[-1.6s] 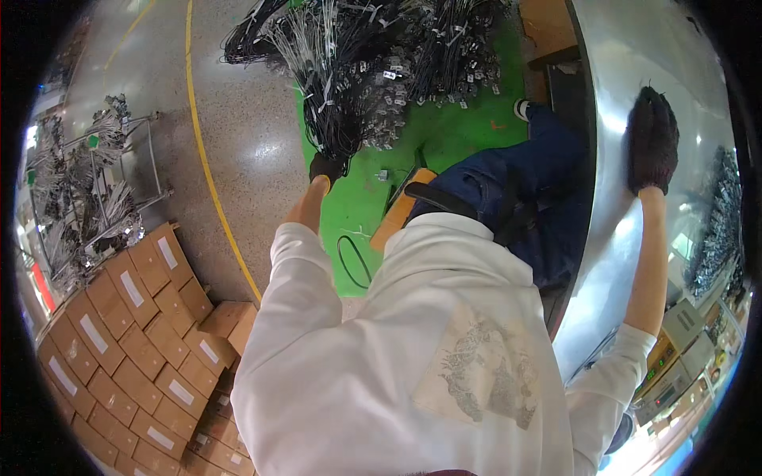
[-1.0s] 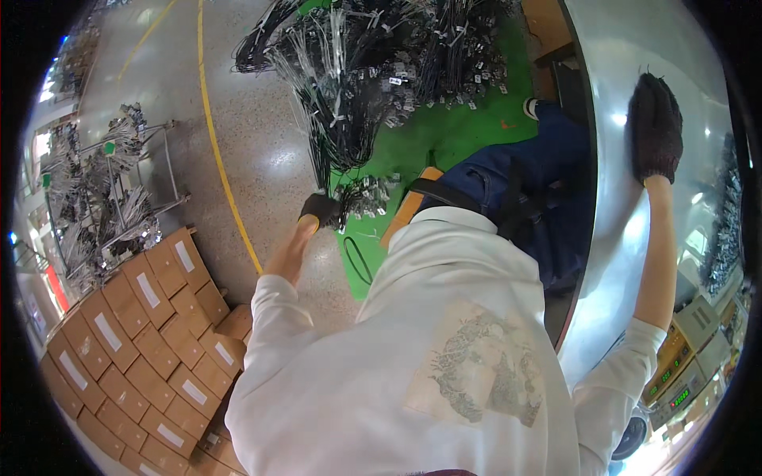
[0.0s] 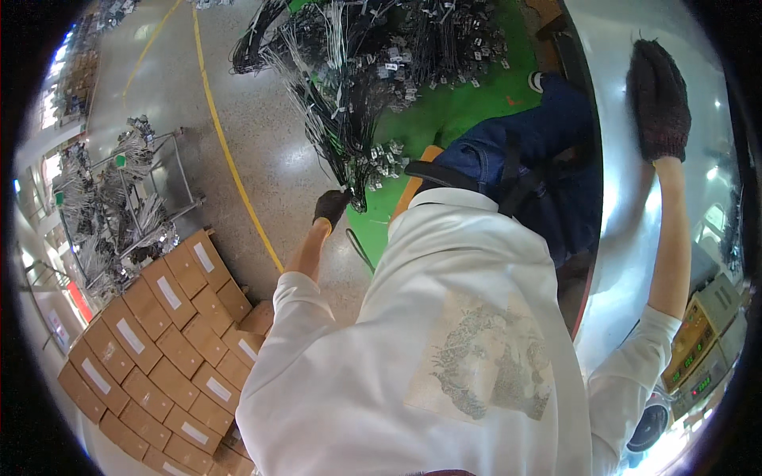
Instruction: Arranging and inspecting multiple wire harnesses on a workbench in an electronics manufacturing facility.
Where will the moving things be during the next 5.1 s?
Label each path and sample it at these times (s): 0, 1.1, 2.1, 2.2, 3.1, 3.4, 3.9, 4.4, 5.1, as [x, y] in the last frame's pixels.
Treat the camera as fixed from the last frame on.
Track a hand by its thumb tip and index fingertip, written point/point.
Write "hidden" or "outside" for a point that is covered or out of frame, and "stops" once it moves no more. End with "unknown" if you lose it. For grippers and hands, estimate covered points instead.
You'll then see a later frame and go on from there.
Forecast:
black wire harness bundle with metal ends: [345, 178] [337, 217] [294, 232] [274, 231] [291, 170] [298, 167] [345, 131] [419, 105] [398, 130]
left hand: [350, 197]/[344, 203] [358, 237]/[353, 245] [147, 243]/[159, 215] [107, 255]/[140, 260] [222, 68]/[225, 103] [247, 16]/[232, 72] outside/[392, 19] [372, 164]/[360, 156] [369, 166]/[371, 160]
right hand: [643, 66]/[642, 45] [638, 62]/[639, 42] [647, 91]/[647, 74] [648, 92]/[649, 76] [642, 114]/[644, 98] [628, 122]/[632, 104] [331, 164]/[338, 137] [401, 84]/[392, 84] [374, 136]/[381, 126]

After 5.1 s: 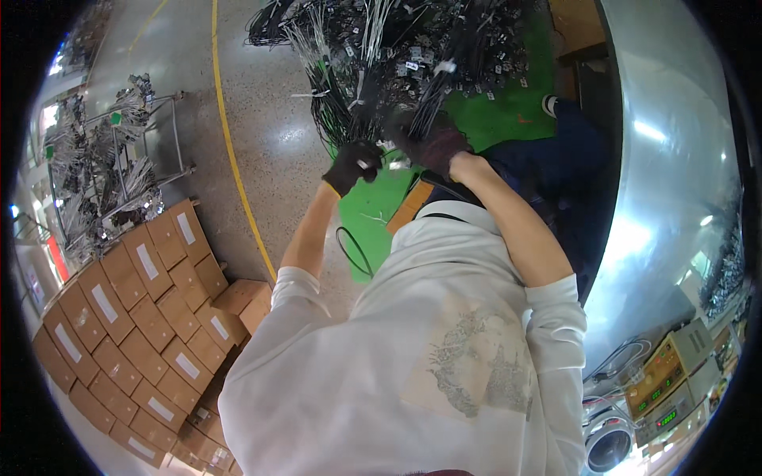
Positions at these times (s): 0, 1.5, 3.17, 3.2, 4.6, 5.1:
black wire harness bundle with metal ends: [411, 131] [446, 101] [463, 92] [464, 93] [486, 124] hidden
left hand: [373, 162]/[376, 156] [403, 152]/[411, 130] [368, 132]/[368, 125] [364, 133]/[362, 127] [373, 183]/[376, 174] [404, 39]/[422, 27]
right hand: [390, 134]/[397, 124] [420, 109]/[419, 102] [472, 47]/[476, 48] [475, 43]/[479, 46] [599, 97]/[593, 61] unknown

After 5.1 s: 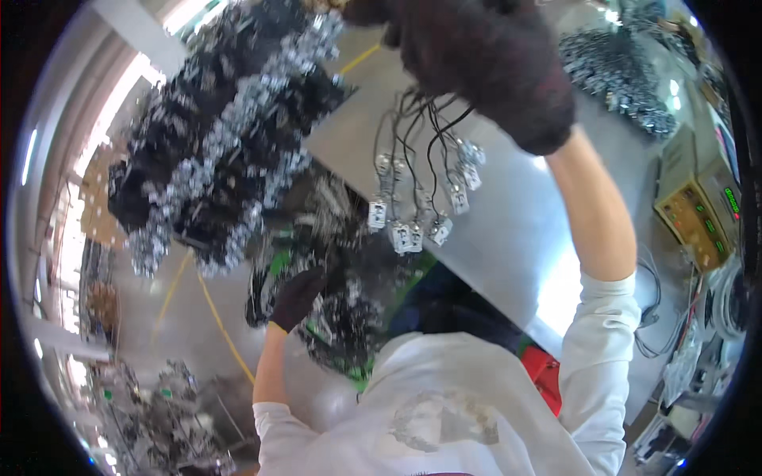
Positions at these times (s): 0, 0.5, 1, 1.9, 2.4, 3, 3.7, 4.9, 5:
black wire harness bundle with metal ends: [419, 137] [491, 101] [539, 121] [494, 150] [495, 167] [487, 173] [511, 160] [525, 144] [521, 151]
left hand: [316, 287]/[321, 274] [433, 26]/[465, 31] [594, 49]/[597, 75] [442, 193]/[446, 188] [450, 186]/[453, 180] [441, 183]/[446, 172] [469, 110]/[472, 119] [500, 88]/[503, 96] [505, 89]/[504, 99]
right hand: [388, 52]/[385, 19] [464, 118]/[468, 112] [535, 140]/[533, 127] [479, 181]/[478, 178] [480, 102]/[472, 81] [365, 151]/[367, 136] [546, 182]/[554, 165] [570, 253]/[577, 231] [573, 276]/[586, 239]

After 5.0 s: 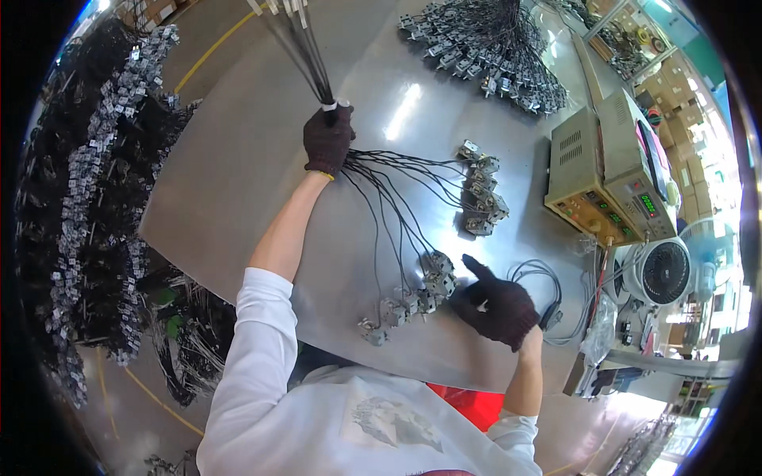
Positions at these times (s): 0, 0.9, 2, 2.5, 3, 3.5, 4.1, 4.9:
black wire harness bundle with metal ends: [375, 173] [383, 175] [374, 178] [365, 180] [369, 190] [361, 191] [365, 191] [386, 212]
left hand: [348, 100]/[349, 109] [354, 104]/[350, 112] [353, 107]/[344, 118] [351, 106]/[341, 120] [352, 109]/[342, 119] [349, 108]/[343, 122] [351, 107]/[344, 116] [400, 217]/[426, 205]
right hand: [459, 312]/[468, 265] [498, 225]/[491, 229] [476, 235]/[473, 214] [499, 201]/[513, 176] [471, 227]/[452, 203] [462, 243]/[456, 224] [463, 244]/[466, 223] [451, 235]/[453, 216]

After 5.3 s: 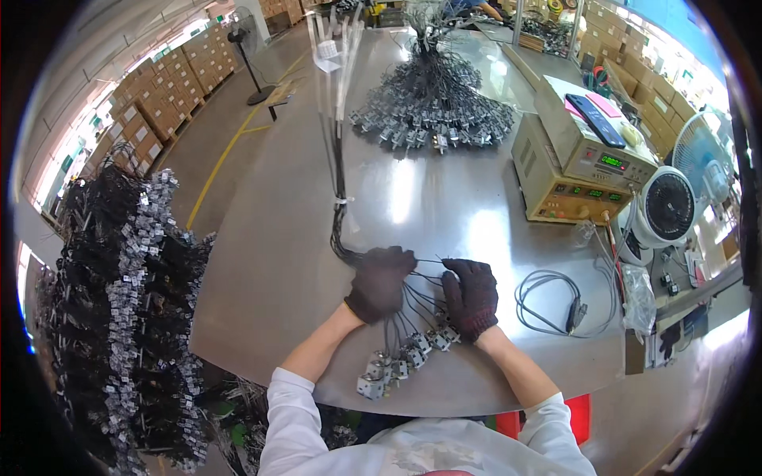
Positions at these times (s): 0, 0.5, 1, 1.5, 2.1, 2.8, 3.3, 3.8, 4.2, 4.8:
black wire harness bundle with metal ends: [387, 283] [396, 297] [396, 295] [398, 295] stops
test probe with looped gray cable: [575, 313] [575, 313] [580, 316] [503, 320] [506, 276] [483, 266] [499, 277] [503, 282] [482, 299] [482, 319]
right hand: [446, 276]/[449, 262] [531, 280]/[542, 257] [571, 308]/[599, 300] [503, 322]/[490, 313] [511, 277]/[508, 261] [483, 273]/[475, 253] [498, 276]/[493, 263] [497, 282]/[497, 267] [479, 300]/[481, 279] [478, 317]/[483, 295]

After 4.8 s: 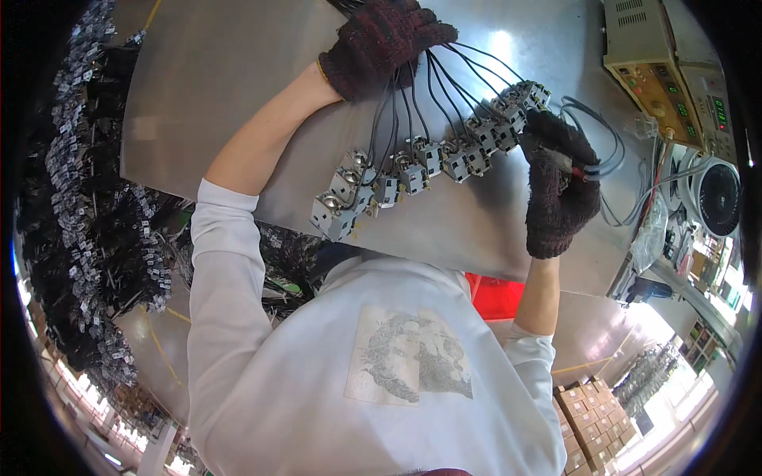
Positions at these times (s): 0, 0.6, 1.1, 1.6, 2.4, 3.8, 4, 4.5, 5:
black wire harness bundle with metal ends: [419, 74] [424, 76] [426, 75] [424, 72] [424, 75] [407, 41] [405, 35] [398, 25] [405, 25]
test probe with looped gray cable: [562, 164] [556, 191] [540, 185] [530, 184] [513, 182] [532, 155] [524, 157] [529, 143] [566, 160]
left hand: [425, 44]/[446, 33] [429, 46]/[452, 33] [429, 43]/[450, 32] [427, 40]/[443, 25] [427, 39]/[445, 23] [369, 197]/[431, 155] [371, 199]/[435, 148] [420, 194]/[452, 133] [416, 204]/[456, 132]
right hand: [537, 149]/[554, 121] [529, 175]/[543, 146] [513, 176]/[529, 146] [504, 174]/[521, 148] [479, 167]/[501, 143] [505, 146]/[520, 118] [492, 151]/[511, 118] [497, 134]/[521, 95] [531, 144]/[535, 119]

